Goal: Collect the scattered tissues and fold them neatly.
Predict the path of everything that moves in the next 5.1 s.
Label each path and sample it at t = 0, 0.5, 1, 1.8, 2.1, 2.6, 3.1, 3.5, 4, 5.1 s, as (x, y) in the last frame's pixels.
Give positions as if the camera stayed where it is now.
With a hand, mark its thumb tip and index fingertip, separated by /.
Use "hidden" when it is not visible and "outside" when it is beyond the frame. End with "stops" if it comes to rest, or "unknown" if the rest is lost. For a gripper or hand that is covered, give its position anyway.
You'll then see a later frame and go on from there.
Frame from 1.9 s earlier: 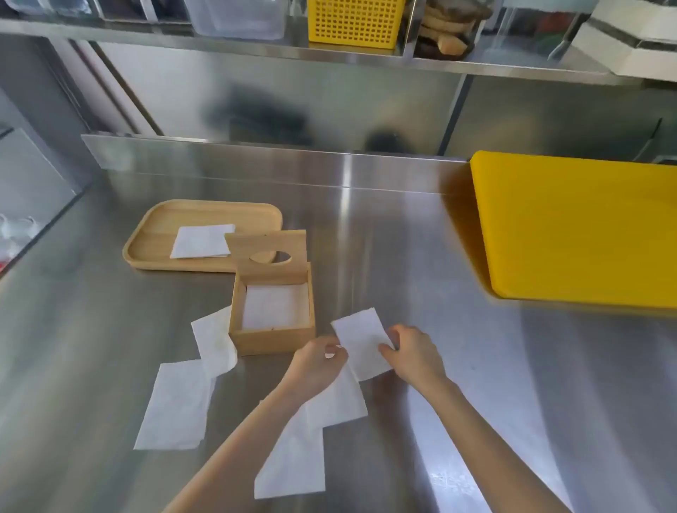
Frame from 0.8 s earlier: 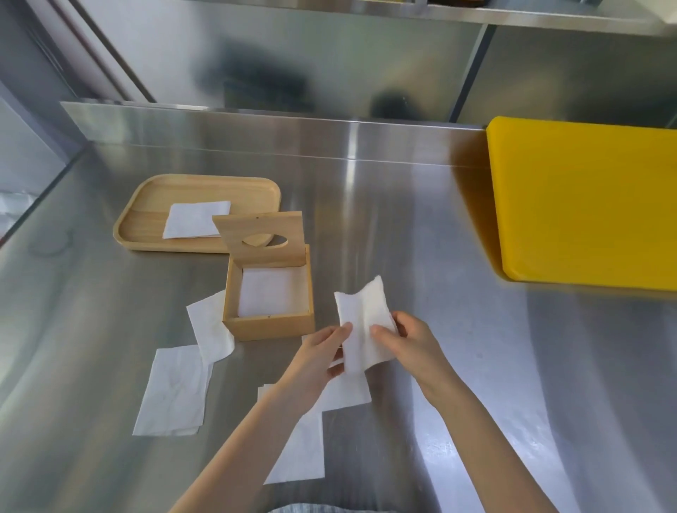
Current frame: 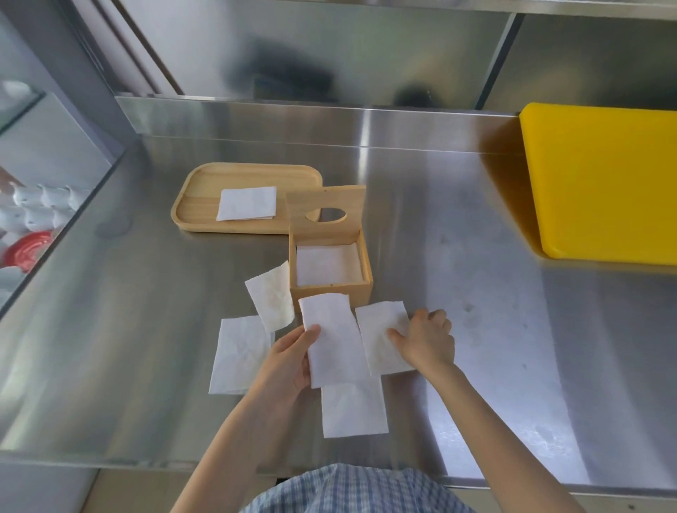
white paper tissue: (333, 340) (322, 342) (319, 345) hidden hidden hidden hidden hidden hidden hidden
white paper tissue: (384, 337) (384, 337) (359, 329) (337, 348) (312, 352) (308, 356) (314, 355) hidden hidden hidden
white paper tissue: (354, 405) (354, 405) (354, 405) (354, 405) (354, 405) (350, 377) (361, 351) (345, 366) (341, 365) (207, 351)
left hand: (317, 325)/(331, 325) (308, 328)/(319, 328) (317, 329)/(335, 325) (314, 338)/(330, 336) (294, 341)/(307, 341) (290, 344)/(303, 343) (298, 343)/(313, 345) (314, 347)/(334, 353) (319, 340)/(336, 350) (190, 344)/(209, 339)
right hand: (391, 328)/(418, 316) (392, 331)/(400, 321) (347, 323)/(343, 314) (347, 325)/(348, 322) (359, 359)/(367, 334) (366, 352)/(367, 342) (372, 335)/(364, 342) (350, 331)/(340, 344) (346, 327)/(337, 332) (263, 321)/(273, 312)

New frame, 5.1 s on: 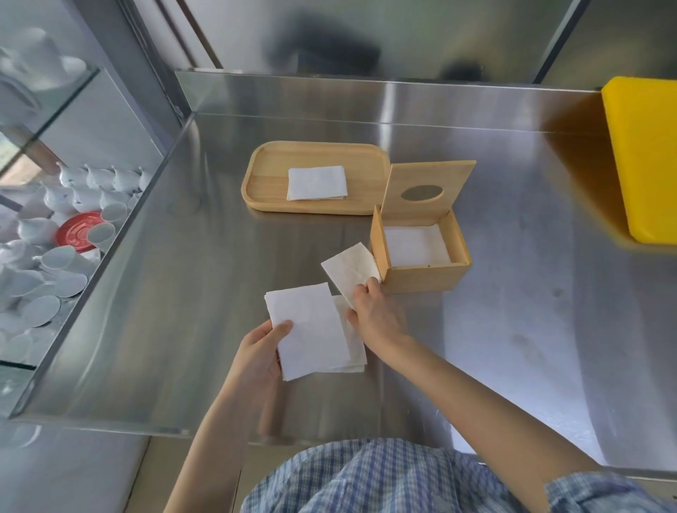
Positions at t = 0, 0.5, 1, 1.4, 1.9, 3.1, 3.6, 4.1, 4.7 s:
white paper tissue: (308, 330) (306, 331) (310, 336) (313, 339) (326, 328) hidden hidden hidden hidden
white paper tissue: (351, 271) (347, 272) (349, 277) (349, 275) (362, 279) (322, 312) (290, 322) (298, 326) hidden
white paper tissue: (351, 338) (351, 338) (351, 338) (351, 338) (351, 338) (351, 338) (337, 345) (364, 312) (339, 327)
left hand: (292, 323)/(308, 318) (292, 323)/(307, 318) (295, 327)/(310, 321) (298, 329)/(313, 323) (310, 316)/(328, 313) (317, 324)/(332, 326) (276, 318)/(291, 312) (284, 322)/(298, 314) (316, 318)/(341, 316)
right hand: (353, 301)/(358, 293) (355, 296)/(359, 300) (353, 302)/(353, 304) (356, 292)/(355, 296) (371, 276)/(375, 282) (315, 340)/(319, 348) (343, 327)/(355, 311) (370, 297)/(367, 289) (345, 307)/(349, 293)

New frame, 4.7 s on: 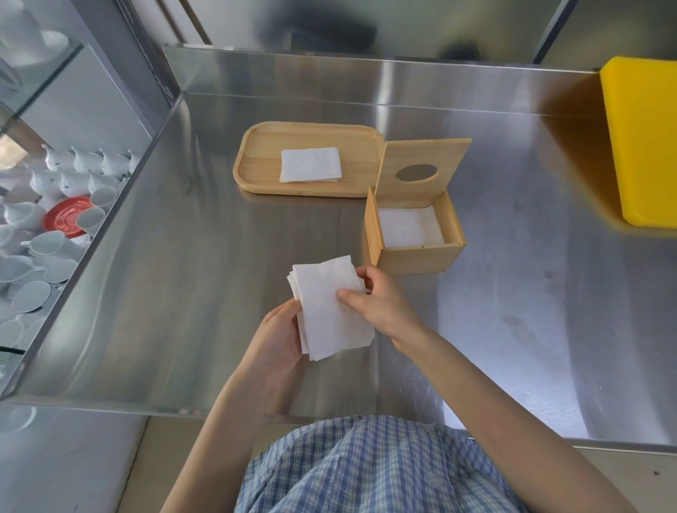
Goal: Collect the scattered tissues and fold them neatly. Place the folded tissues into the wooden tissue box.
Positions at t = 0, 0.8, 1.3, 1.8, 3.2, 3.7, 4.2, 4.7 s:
white paper tissue: (332, 307) (324, 290) (363, 274) (396, 257) (410, 227) stops
left hand: (309, 299)/(334, 296) (306, 282)/(327, 273) (328, 260)/(343, 254) (359, 246)/(363, 250) (384, 212)/(387, 210) (388, 236)/(381, 241) (375, 197)/(384, 191) (300, 162)/(298, 161)
right hand: (338, 288)/(342, 274) (350, 277)/(360, 275) (386, 283)/(382, 271) (428, 249)/(431, 259) (438, 220)/(434, 215) (439, 231)/(428, 240) (406, 202)/(393, 198) (334, 165)/(330, 157)

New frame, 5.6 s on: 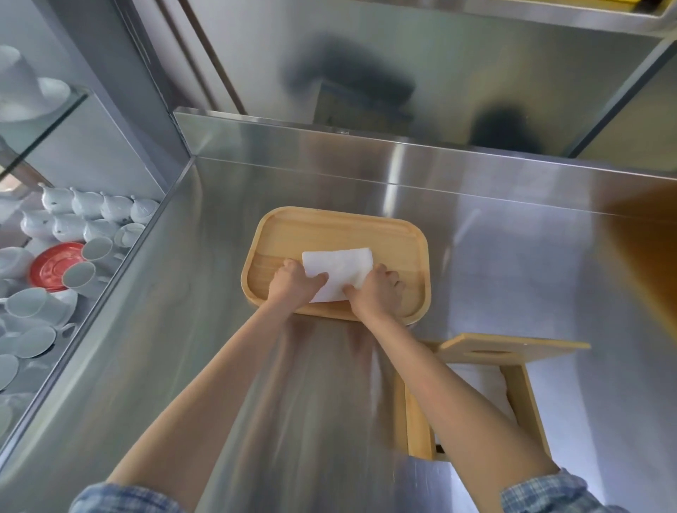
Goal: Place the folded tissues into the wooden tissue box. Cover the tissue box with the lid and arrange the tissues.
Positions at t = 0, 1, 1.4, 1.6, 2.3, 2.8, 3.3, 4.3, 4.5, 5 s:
small stack of folded white tissues: (336, 272) (330, 340) (391, 459) (438, 470) (503, 434) (490, 432) (491, 427) outside stops
wooden tissue box lid with oval slot: (506, 350) (506, 350) (506, 350) (506, 350) (506, 350) (506, 350) (506, 350) (499, 357) (501, 371) (484, 402)
left hand: (324, 272)/(295, 275) (311, 321)/(328, 306) (360, 423)/(382, 405) (389, 439)/(390, 423) (454, 394)/(440, 376) (449, 395)/(438, 370) (464, 419)/(437, 414) (476, 339)/(478, 309) (475, 370)/(473, 345) (446, 462)/(448, 436)
right hand: (349, 284)/(375, 274) (374, 325)/(365, 306) (437, 424)/(443, 407) (482, 443)/(493, 419) (525, 409)/(516, 393) (516, 407)/(503, 395) (497, 419)/(497, 423) (575, 351)/(559, 324) (575, 381)/(558, 363) (542, 472)/(525, 449)

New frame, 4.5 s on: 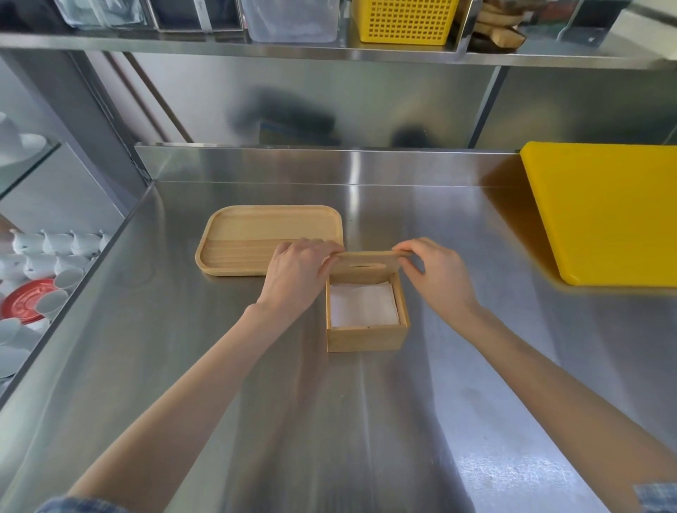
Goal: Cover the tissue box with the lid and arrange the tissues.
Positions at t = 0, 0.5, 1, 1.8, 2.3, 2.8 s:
wooden tissue box lid with oval slot: (365, 263) (365, 293) stops
left hand: (334, 251)/(340, 245) (333, 323)/(341, 317) (334, 315)/(332, 295) (338, 303)/(325, 288) stops
right hand: (402, 255)/(395, 248) (398, 322)/(392, 316) (394, 312)/(388, 307) (356, 292)/(358, 295) (359, 281)/(360, 283) (369, 275)/(369, 277)

